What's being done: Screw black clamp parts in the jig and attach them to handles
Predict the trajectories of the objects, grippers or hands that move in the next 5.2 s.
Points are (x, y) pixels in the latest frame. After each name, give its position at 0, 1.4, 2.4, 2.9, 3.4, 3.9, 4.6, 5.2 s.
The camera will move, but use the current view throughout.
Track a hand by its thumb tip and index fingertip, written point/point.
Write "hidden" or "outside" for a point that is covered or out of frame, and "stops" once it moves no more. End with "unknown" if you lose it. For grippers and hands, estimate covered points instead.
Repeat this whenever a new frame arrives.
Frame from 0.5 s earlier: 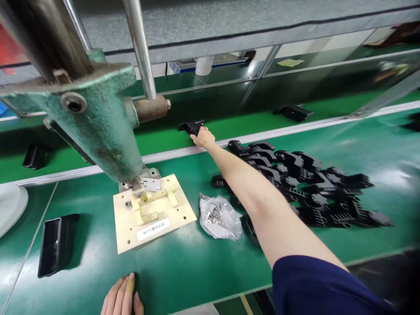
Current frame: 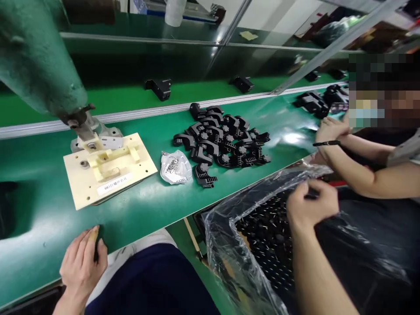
black C-shaped clamp body: hidden hidden hidden (121, 239) (122, 226) (118, 254) (116, 262) (117, 266)
black clamp knob screw: hidden hidden (177, 265) (159, 222) (151, 215) (130, 230) (127, 271) (124, 262)

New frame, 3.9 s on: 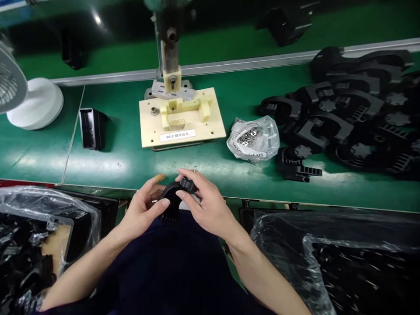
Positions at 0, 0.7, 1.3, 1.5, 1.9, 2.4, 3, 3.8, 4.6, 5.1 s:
black C-shaped clamp body: (171, 199) (170, 205) (170, 209) (176, 200) (174, 200) (194, 126) (186, 115) (183, 114) (180, 119) (180, 119)
black clamp knob screw: (188, 185) (179, 215) (175, 208) (174, 206) (169, 205) (180, 128) (179, 115) (174, 116) (170, 122) (170, 122)
left hand: (168, 196)/(165, 176) (163, 207)/(163, 182) (165, 216)/(164, 185) (161, 211)/(157, 179) (160, 208)/(161, 192) (163, 160)/(161, 141) (175, 115)/(174, 103) (182, 126)/(166, 96) (170, 129)/(159, 100) (161, 154)/(150, 137)
right hand: (181, 187)/(175, 169) (178, 222)/(166, 207) (176, 214)/(170, 192) (174, 211)/(173, 185) (176, 203)/(165, 194) (188, 131)/(182, 122) (185, 105)/(180, 103) (199, 99)/(197, 93) (251, 137)/(247, 141) (278, 137)/(276, 140)

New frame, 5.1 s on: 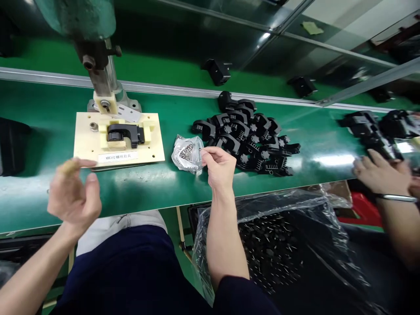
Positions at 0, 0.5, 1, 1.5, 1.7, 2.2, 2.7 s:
small metal screw: (202, 152) (149, 200) (132, 196) (118, 136) (113, 116) (110, 112) (111, 111)
left hand: (100, 174)/(80, 161) (150, 197)/(148, 184) (131, 192)/(126, 174) (90, 136)/(80, 120) (98, 114)/(84, 90) (109, 112)/(92, 80) (110, 112)/(89, 73)
right hand: (201, 150)/(200, 152) (153, 199)/(152, 212) (136, 196)/(134, 199) (118, 138)/(119, 145) (112, 116)/(112, 123) (111, 114)/(111, 115) (114, 110)/(113, 117)

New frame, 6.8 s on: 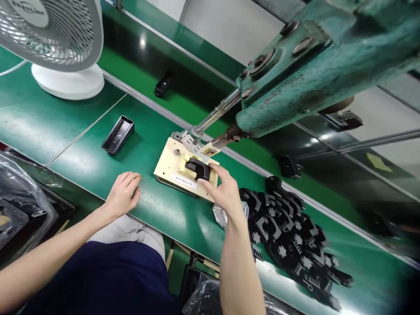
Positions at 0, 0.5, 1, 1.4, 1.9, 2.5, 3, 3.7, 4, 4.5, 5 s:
black hollow handle: (118, 135) (118, 135) (118, 135) (118, 135) (121, 128) (120, 130) (118, 134) (136, 161) (133, 169) (133, 211) (121, 251)
black C-shaped clamp body: (199, 169) (186, 211) (182, 228) (178, 208) (167, 194) (170, 196) (172, 199) (187, 225) (171, 229) (173, 237) (141, 241)
left hand: (138, 185)/(143, 180) (168, 208)/(171, 196) (178, 235)/(179, 228) (169, 233)/(182, 224) (133, 133)/(120, 119) (130, 135)/(120, 125) (126, 136)/(119, 131) (142, 167)/(135, 151) (143, 179)/(134, 161) (150, 209)/(136, 208) (144, 249)/(133, 242)
right hand: (199, 175)/(204, 162) (185, 225)/(183, 226) (180, 235)/(186, 232) (182, 222)/(180, 200) (177, 197)/(174, 185) (178, 203)/(172, 188) (169, 206)/(180, 194) (185, 224)/(173, 222) (166, 231)/(166, 242) (174, 243)/(167, 252) (140, 254)/(144, 249)

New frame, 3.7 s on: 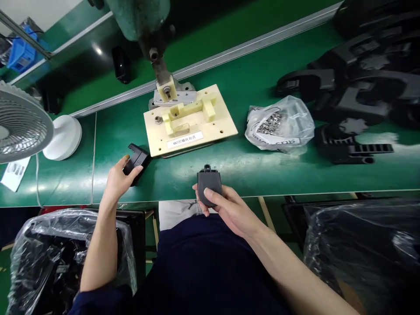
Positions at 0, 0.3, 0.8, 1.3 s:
black hollow handle: (136, 163) (138, 170) (153, 204) (166, 241)
black C-shaped clamp body: (209, 186) (201, 197) (205, 205) (185, 223)
left hand: (140, 164)/(131, 155) (146, 173)/(137, 164) (152, 196)/(158, 200) (173, 231)/(173, 228)
right hand: (200, 187)/(195, 190) (191, 204)/(202, 213) (202, 211)/(206, 222) (187, 235)/(191, 229)

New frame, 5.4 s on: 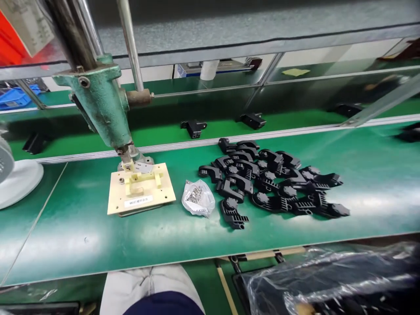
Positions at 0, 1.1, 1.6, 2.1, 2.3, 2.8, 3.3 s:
black C-shaped clamp body: hidden hidden hidden outside (14, 288) (88, 271) (119, 269)
black clamp knob screw: hidden hidden hidden (82, 291) outside (92, 290) (126, 273)

